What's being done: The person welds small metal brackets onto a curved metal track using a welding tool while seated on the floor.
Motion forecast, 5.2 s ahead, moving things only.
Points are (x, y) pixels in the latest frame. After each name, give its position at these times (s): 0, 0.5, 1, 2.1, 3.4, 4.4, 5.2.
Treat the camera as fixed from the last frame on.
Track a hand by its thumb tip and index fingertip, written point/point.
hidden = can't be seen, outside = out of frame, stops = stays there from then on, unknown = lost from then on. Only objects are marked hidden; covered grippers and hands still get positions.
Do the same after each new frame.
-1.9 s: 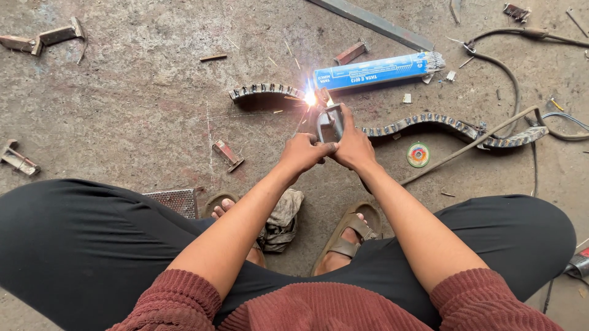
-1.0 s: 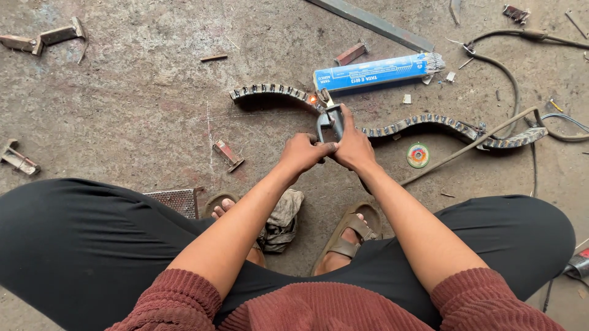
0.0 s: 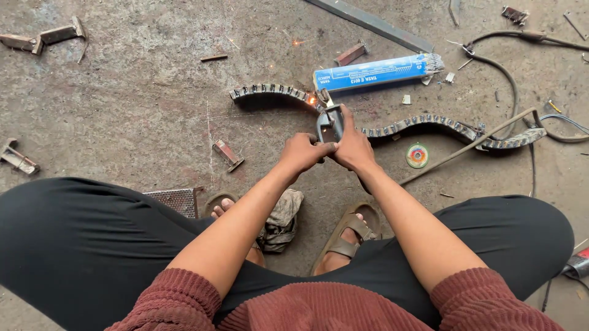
left hand: (336, 147)/(322, 156) (335, 147)/(325, 153) (319, 133)/(322, 138) (322, 144)/(320, 133) stops
right hand: (323, 145)/(347, 103) (322, 146)/(344, 103) (324, 132)/(351, 106) (330, 140)/(342, 109) stops

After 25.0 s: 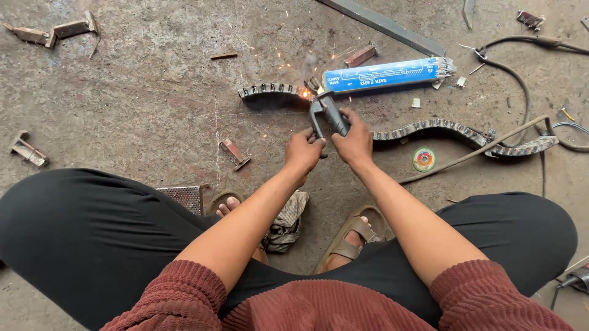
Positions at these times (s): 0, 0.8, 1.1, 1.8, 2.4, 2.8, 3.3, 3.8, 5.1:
right hand: (336, 135)/(343, 110) (334, 137)/(341, 112) (335, 138)/(341, 123) (335, 136)/(341, 111) stops

